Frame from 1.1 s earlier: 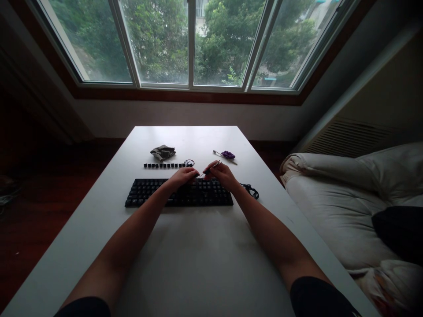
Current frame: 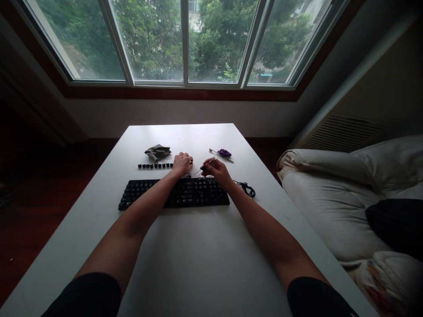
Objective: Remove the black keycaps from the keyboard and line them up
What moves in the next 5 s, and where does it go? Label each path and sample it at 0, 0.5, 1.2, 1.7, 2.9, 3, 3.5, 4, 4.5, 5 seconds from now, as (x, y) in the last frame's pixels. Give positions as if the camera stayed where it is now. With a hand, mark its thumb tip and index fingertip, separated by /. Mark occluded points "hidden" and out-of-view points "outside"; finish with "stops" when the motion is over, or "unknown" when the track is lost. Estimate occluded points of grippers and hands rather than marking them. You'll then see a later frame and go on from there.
wire keycap puller: (204, 167) (205, 165) (199, 170) (203, 171) (206, 170) (207, 170) (208, 170) (208, 171) (214, 168) (213, 168)
black keycap: hidden hidden hidden (200, 179) (201, 177) (201, 177) (202, 178) (199, 176) (191, 166) (196, 163)
left hand: (193, 165)/(194, 162) (193, 165)/(193, 162) (196, 179)/(197, 179) (195, 179)/(197, 178) (200, 174)/(202, 177) (200, 175)/(202, 177) (201, 175)/(203, 178) (199, 173)/(200, 177) (191, 166)/(191, 163) (197, 164)/(198, 163)
right hand: (206, 165)/(206, 164) (206, 165)/(206, 163) (200, 173)/(198, 171) (203, 167)/(203, 172) (207, 164)/(207, 170) (208, 164)/(207, 170) (208, 162)/(208, 169) (208, 164)/(207, 170) (216, 160)/(215, 165) (213, 162)/(212, 168)

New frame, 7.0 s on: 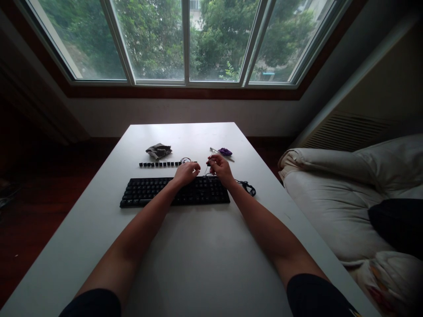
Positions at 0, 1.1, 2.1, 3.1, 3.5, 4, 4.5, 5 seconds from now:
wire keycap puller: (209, 164) (206, 170) (212, 167) (220, 164) (220, 165) (219, 164) (219, 165) (213, 161)
black keycap: hidden (204, 178) (205, 173) (201, 163) stops
left hand: (199, 171)/(200, 170) (199, 176)/(202, 176) (205, 172)/(207, 175) (202, 163)/(204, 162) (202, 163)/(204, 162) (202, 164)/(204, 162) (201, 163)/(202, 160) (154, 172)/(157, 171)
right hand: (209, 160)/(209, 159) (205, 169)/(206, 173) (213, 160)/(212, 166) (223, 158)/(222, 163) (222, 158)/(222, 164) (222, 159)/(222, 164) (222, 159)/(221, 164) (214, 159)/(216, 158)

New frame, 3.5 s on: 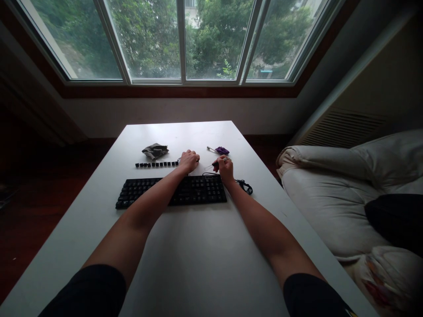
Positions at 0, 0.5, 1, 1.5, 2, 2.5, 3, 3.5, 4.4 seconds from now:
wire keycap puller: (215, 164) (215, 163) (215, 164) (209, 160) (147, 172) (124, 171) (127, 171) (124, 173) (131, 176)
left hand: (199, 163)/(200, 162) (198, 164)/(200, 161) (198, 163)/(199, 159) (149, 173)/(152, 171) (127, 188)/(131, 179) stops
right hand: (218, 158)/(218, 163) (218, 158)/(218, 163) (218, 158)/(217, 163) (210, 158)/(212, 157) (147, 171)/(150, 164) (124, 170)/(123, 168) (126, 169)/(126, 169) (124, 173)/(123, 171) (131, 177)/(135, 176)

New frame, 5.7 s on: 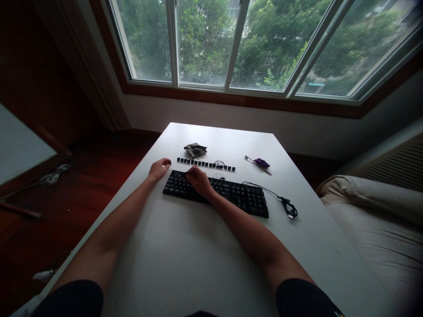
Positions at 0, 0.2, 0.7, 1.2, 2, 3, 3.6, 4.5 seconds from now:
wire keycap puller: (189, 171) (190, 171) (189, 169) (183, 163) (174, 165) (186, 167) stops
left hand: (171, 166)/(172, 163) (171, 166)/(172, 163) (170, 165)/(172, 161) (170, 164)/(171, 162) (168, 165)/(171, 160) (176, 173)/(181, 170) (179, 172)/(182, 173) (176, 165)/(181, 165)
right hand: (186, 176)/(189, 175) (186, 176)/(189, 175) (187, 173)/(189, 171) (184, 163)/(186, 162) (174, 166)/(174, 165) (186, 168)/(190, 167) (187, 169)/(190, 168) (184, 173)/(186, 172)

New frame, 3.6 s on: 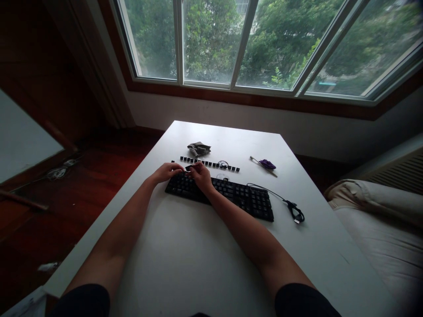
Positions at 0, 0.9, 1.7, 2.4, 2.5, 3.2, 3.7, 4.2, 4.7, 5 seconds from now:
black keycap: (182, 171) (179, 165) (176, 161) (176, 163) (176, 163) (177, 163) (176, 164) hidden hidden hidden
left hand: (182, 171)/(185, 171) (179, 164)/(183, 164) (175, 163)/(179, 161) (175, 164)/(178, 161) (175, 164)/(178, 161) (174, 163)/(179, 160) (176, 162)/(180, 162) (177, 162)/(181, 162) (181, 169)/(184, 168) (181, 170)/(184, 170)
right hand: (190, 168)/(193, 167) (187, 173)/(189, 171) (186, 173)/(188, 172) (188, 170)/(189, 171) (189, 169)/(190, 170) (191, 166)/(189, 164) (185, 165)/(182, 165) (185, 168)/(183, 169) (188, 170)/(188, 171) (191, 169)/(190, 170)

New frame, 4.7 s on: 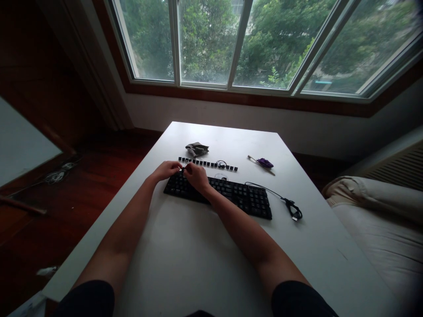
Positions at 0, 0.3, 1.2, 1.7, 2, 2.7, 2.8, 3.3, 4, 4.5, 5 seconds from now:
wire keycap puller: (185, 168) (188, 168) (191, 167) (191, 167) (191, 167) (191, 168) (191, 168) (191, 168) (193, 165) (190, 166) (185, 169)
black keycap: (181, 172) (181, 170) (185, 170) (185, 169) (183, 168) (178, 162) (178, 162) (179, 162) (179, 163) hidden hidden
left hand: (179, 170)/(183, 169) (179, 171)/(182, 170) (182, 172)/(187, 172) (183, 167)/(188, 172) (184, 167)/(187, 170) (176, 163)/(181, 162) (178, 164)/(182, 162) (178, 164)/(183, 164) (177, 163)/(184, 159) (181, 169)/(185, 168) (180, 171)/(184, 170)
right hand: (186, 170)/(186, 171) (189, 170)/(188, 170) (192, 166)/(194, 167) (194, 166)/(195, 166) (194, 166)/(195, 166) (193, 167)/(195, 168) (193, 167)/(194, 168) (193, 168)/(194, 168) (195, 166)/(196, 164) (191, 166)/(190, 163) (185, 173)/(184, 172)

